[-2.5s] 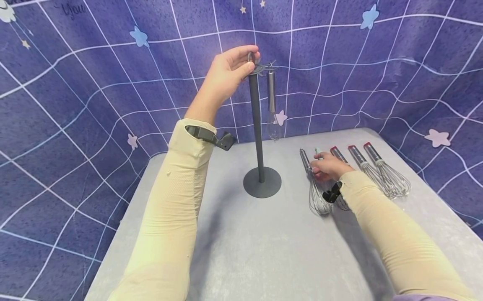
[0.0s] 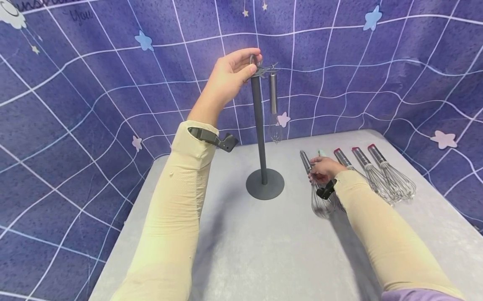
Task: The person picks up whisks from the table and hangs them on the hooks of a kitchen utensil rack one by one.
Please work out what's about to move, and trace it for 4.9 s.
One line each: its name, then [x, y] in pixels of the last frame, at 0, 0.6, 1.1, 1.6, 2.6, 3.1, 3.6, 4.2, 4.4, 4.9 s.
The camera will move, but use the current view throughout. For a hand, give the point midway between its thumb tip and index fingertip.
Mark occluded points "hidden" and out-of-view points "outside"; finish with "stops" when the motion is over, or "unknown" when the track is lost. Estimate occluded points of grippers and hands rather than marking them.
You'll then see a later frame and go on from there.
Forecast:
large steel-handled whisk: [313, 181] [313, 178] [312, 175] [312, 171] [311, 164] [309, 161] [306, 158] [303, 156] [303, 155] [303, 150]
right hand: [306, 167] [306, 164] [306, 160] [306, 155] [306, 147] [306, 144] [301, 142] [298, 142] [298, 142] [298, 138]

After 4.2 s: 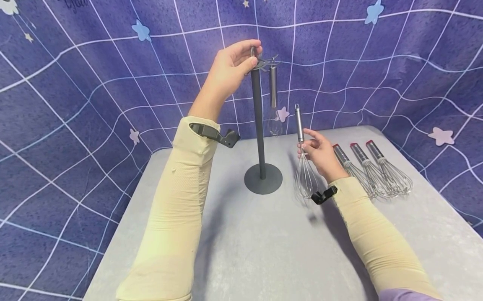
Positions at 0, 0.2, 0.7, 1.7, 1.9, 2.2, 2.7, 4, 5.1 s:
large steel-handled whisk: [302, 151] [302, 150] [302, 146] [300, 138] [300, 136] [299, 134] [299, 132] [296, 125] [294, 121]
right hand: [297, 137] [296, 137] [297, 133] [295, 125] [295, 124] [295, 123] [295, 120] [293, 115] [290, 113]

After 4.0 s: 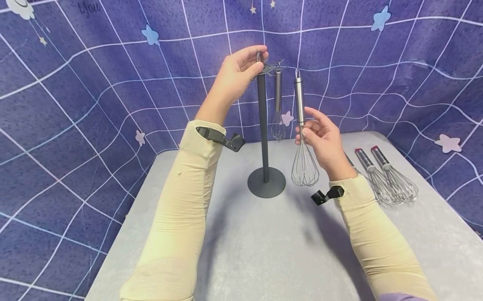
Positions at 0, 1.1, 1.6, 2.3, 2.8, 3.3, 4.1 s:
large steel-handled whisk: [301, 129] [300, 125] [297, 124] [293, 126] [290, 125] [286, 124] [283, 123]
right hand: [298, 119] [296, 117] [293, 117] [289, 117] [286, 118] [282, 119] [277, 122]

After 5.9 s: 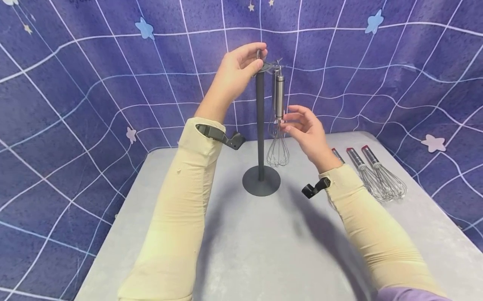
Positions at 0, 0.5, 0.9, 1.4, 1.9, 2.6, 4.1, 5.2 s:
right hand: [281, 118] [298, 113] [311, 112] [323, 120] [329, 127] [332, 134] [335, 144] [334, 147]

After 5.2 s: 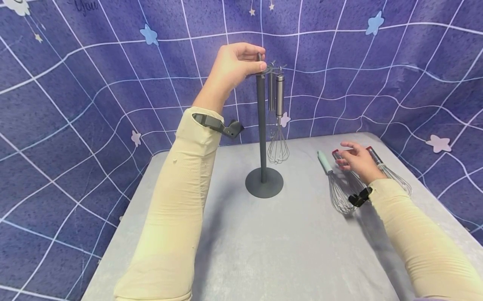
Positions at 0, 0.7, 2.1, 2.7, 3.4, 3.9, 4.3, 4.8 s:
right hand: [336, 148] [335, 148] [330, 155] [329, 158] [328, 162] [326, 167] [325, 169] [323, 169]

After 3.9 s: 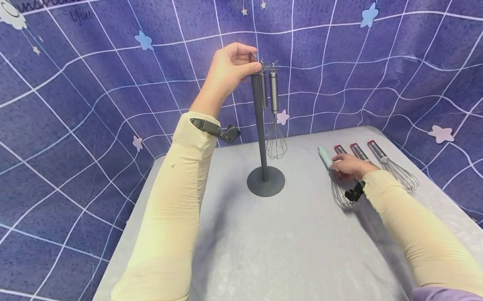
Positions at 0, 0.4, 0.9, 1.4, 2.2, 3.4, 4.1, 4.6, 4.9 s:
mint-green-handled whisk: [334, 175] [333, 175] [331, 174] [330, 171] [328, 163] [328, 154] [327, 148] [326, 146] [325, 144]
right hand: [327, 163] [325, 166] [323, 166] [322, 162] [321, 155] [320, 143] [320, 138] [319, 136] [318, 135]

